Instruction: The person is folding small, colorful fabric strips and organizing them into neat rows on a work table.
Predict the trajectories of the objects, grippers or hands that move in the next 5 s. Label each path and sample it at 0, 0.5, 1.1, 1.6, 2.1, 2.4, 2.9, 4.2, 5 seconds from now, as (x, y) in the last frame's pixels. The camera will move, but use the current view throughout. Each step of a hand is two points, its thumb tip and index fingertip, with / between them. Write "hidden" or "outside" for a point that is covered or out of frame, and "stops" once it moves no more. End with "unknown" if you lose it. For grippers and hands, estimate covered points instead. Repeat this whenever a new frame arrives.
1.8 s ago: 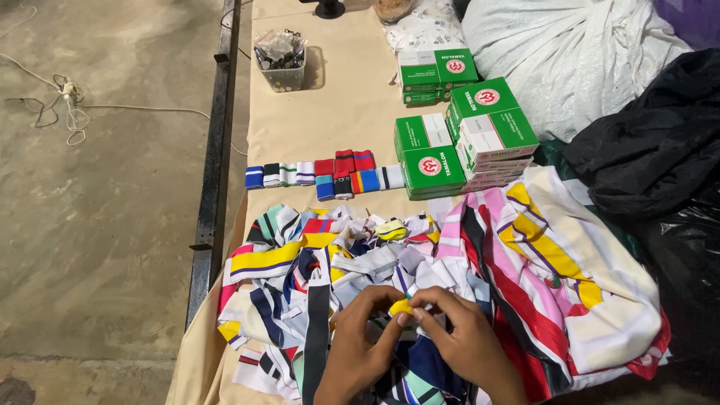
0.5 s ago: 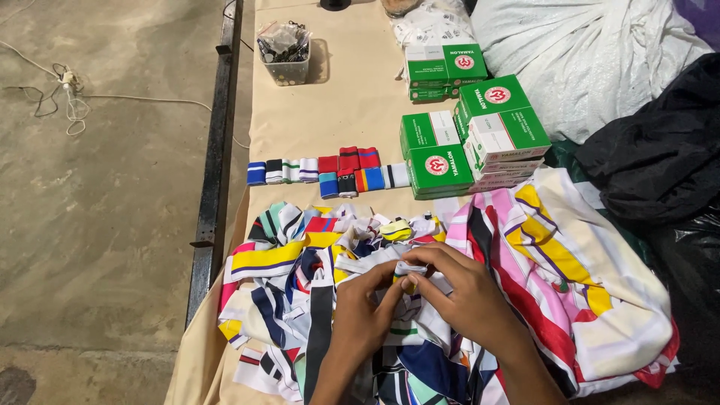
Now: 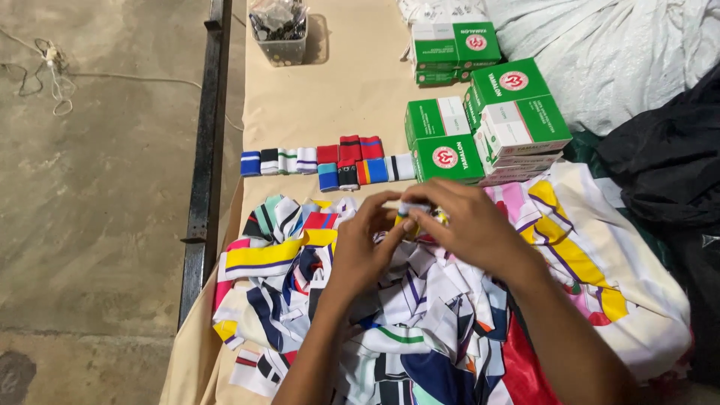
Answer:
yellow and white rolled fabric strip with green stripe: (412, 216) (391, 143) (394, 152) (389, 151) (387, 153) (386, 151) (397, 152) stops
white fabric strip with purple stripe: (409, 291) (409, 291) (409, 291) (409, 291) (409, 291) (409, 291) (409, 291) (419, 296) (450, 322)
left hand: (411, 225)/(400, 192) (390, 206)/(395, 198) (388, 215)/(397, 207) (387, 210)/(396, 203) (387, 211)/(397, 205) (388, 211)/(397, 205) (392, 214)/(400, 208) (384, 283)/(390, 280) (425, 334)/(446, 293)
right hand: (410, 213)/(401, 197) (391, 132)/(386, 127) (394, 141)/(388, 139) (387, 143)/(382, 142) (386, 141)/(383, 139) (385, 139)/(383, 139) (402, 213)/(392, 202) (459, 284)/(456, 278) (467, 352)/(471, 339)

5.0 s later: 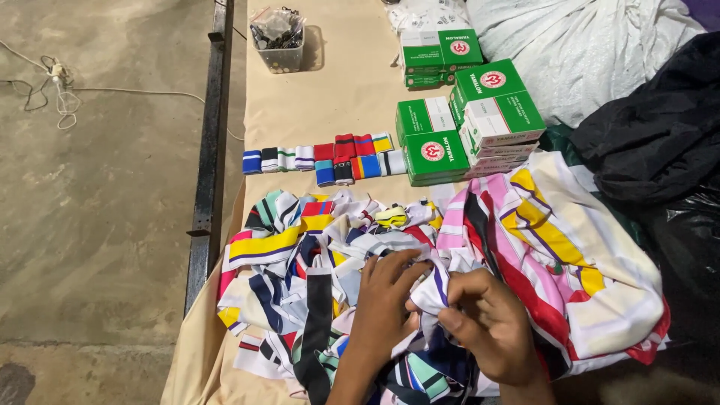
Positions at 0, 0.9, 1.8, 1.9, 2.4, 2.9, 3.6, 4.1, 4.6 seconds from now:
white fabric strip with purple stripe: (431, 290) (381, 272) (413, 294) (410, 304) (409, 293) (410, 282) (411, 286) (411, 295) (408, 287)
left hand: (411, 309)/(429, 268) (374, 282)/(366, 224) (398, 308)/(385, 263) (398, 315)/(401, 264) (404, 307)/(403, 302) (397, 289)/(400, 298) (394, 284)/(401, 280) (404, 288)/(406, 287) (408, 295)/(401, 306)
right hand: (445, 313)/(449, 302) (439, 294)/(429, 272) (425, 310)/(418, 285) (421, 319)/(413, 304) (424, 294)/(415, 288) (419, 290)/(424, 280) (418, 291)/(434, 247) (421, 295)/(419, 292) (417, 302)/(419, 277)

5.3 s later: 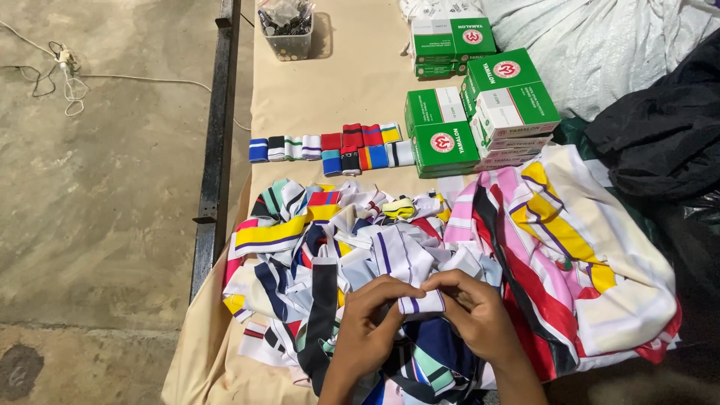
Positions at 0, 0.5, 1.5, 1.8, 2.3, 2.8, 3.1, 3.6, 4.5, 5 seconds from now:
left hand: (400, 304)/(423, 296) (399, 305)/(417, 299) (410, 294)/(413, 290) (412, 296)/(414, 295) (411, 301)/(408, 289) (390, 311)/(413, 306) (408, 309)/(407, 281) (406, 296)/(407, 292) (402, 300)/(412, 290) (394, 317)/(423, 313)
right hand: (435, 296)/(423, 289) (444, 298)/(429, 293) (426, 299)/(422, 279) (425, 298)/(420, 289) (429, 300)/(428, 289) (439, 307)/(423, 306) (427, 308)/(423, 302) (422, 307)/(419, 288) (432, 306)/(423, 296) (442, 305)/(428, 307)

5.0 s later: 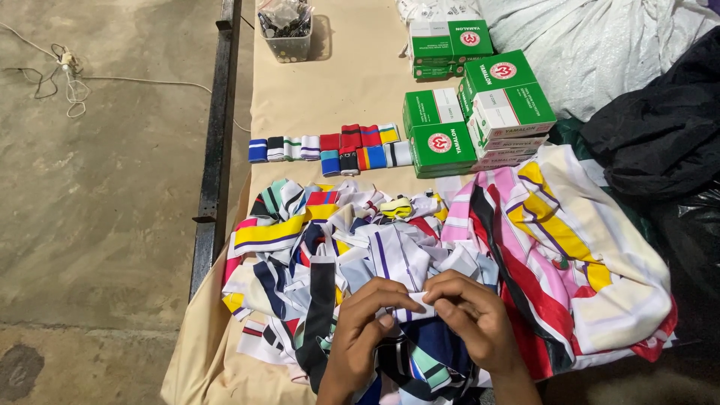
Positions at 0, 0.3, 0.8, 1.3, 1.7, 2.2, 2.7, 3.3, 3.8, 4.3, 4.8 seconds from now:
white fabric strip with purple stripe: (413, 306) (410, 294) (406, 285) (415, 288) (413, 292) (412, 305) (410, 298) (413, 291) (413, 296) (414, 314) (414, 308)
left hand: (391, 313)/(420, 309) (407, 296)/(405, 276) (399, 289)/(405, 283) (408, 294)/(404, 288) (407, 297)/(402, 292) (394, 307)/(413, 296) (401, 296)/(405, 277) (410, 291)/(412, 288) (403, 298)/(404, 286) (401, 311)/(414, 306) (388, 310)/(404, 290)
right hand: (439, 302)/(426, 304) (425, 298)/(425, 285) (416, 291)/(408, 265) (424, 293)/(420, 284) (425, 299)/(420, 287) (431, 306)/(419, 297) (432, 313)/(416, 309) (427, 298)/(420, 284) (419, 309)/(417, 296) (431, 308)/(421, 304) (442, 315)/(424, 306)

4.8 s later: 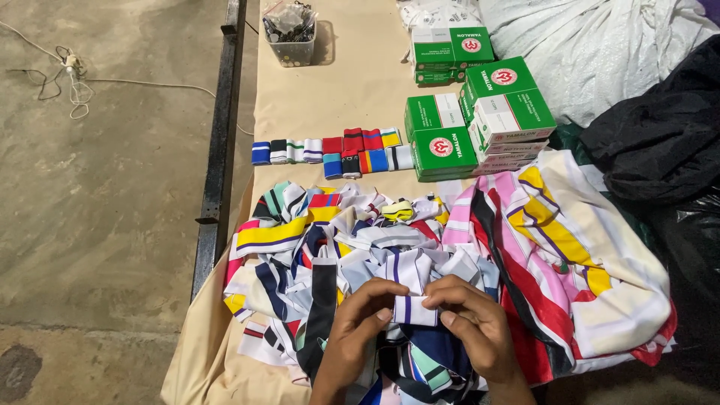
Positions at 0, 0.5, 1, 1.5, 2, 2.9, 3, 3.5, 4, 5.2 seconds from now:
white fabric strip with purple stripe: (415, 309) (411, 293) (413, 286) (420, 293) (419, 301) (413, 291) (413, 290) (417, 289) (420, 305) (417, 310)
left hand: (390, 311)/(406, 292) (402, 289)/(410, 288) (408, 291)/(412, 282) (412, 297)/(415, 294) (389, 285)/(403, 279) (414, 294)/(415, 290) (412, 292)/(416, 289) (412, 295)/(414, 285) (395, 301)/(417, 301) (399, 312)/(410, 303)
right hand: (444, 316)/(426, 307) (425, 294)/(420, 271) (422, 296)/(420, 287) (428, 305)/(425, 290) (450, 313)/(431, 305) (428, 296)/(417, 259) (428, 295)/(414, 260) (426, 299)/(422, 284) (449, 307)/(428, 301) (433, 307)/(420, 301)

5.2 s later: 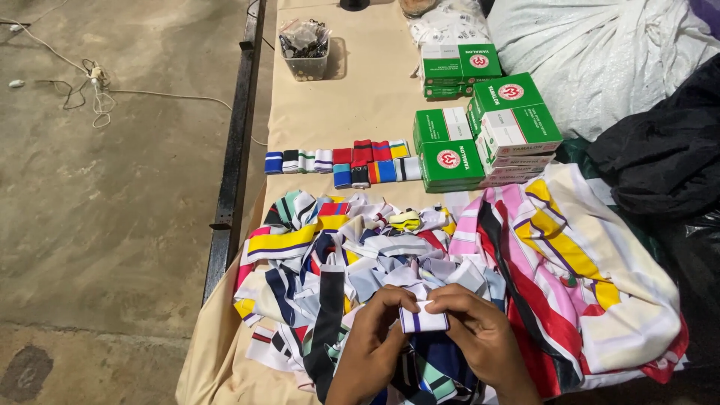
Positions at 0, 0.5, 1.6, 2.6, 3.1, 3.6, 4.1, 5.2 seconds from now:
white fabric strip with purple stripe: (423, 317) (412, 309) (416, 301) (421, 304) (410, 299) (420, 296) stops
left hand: (405, 319)/(416, 310) (416, 311)/(409, 286) (417, 304)/(413, 285) (417, 302)/(418, 290) (414, 294)/(408, 260) (413, 301)/(412, 291) (414, 297)/(415, 288) (423, 293)/(422, 272)
right hand: (439, 316)/(426, 309) (430, 314)/(421, 305) (436, 308)/(431, 303) (441, 306)/(421, 300) (422, 304)/(411, 286) (431, 306)/(422, 287) (434, 306)/(422, 296) (432, 298)/(423, 271)

